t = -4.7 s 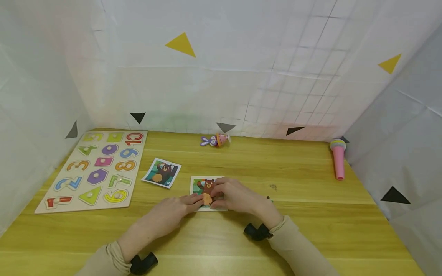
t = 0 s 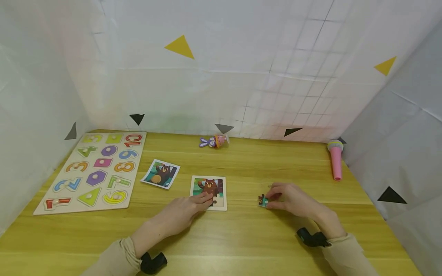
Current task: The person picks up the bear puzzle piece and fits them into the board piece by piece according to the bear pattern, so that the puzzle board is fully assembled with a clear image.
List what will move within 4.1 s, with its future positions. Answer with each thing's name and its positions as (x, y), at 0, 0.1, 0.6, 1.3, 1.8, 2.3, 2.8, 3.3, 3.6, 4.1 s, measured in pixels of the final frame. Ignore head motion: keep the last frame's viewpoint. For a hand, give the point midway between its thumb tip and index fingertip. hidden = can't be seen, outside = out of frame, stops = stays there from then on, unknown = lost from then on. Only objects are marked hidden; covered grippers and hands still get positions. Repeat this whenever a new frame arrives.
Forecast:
teal and brown corner puzzle piece: (263, 201) (261, 198) (237, 191) (221, 194) stops
right hand: (269, 204) (267, 201) (244, 194) (228, 196) stops

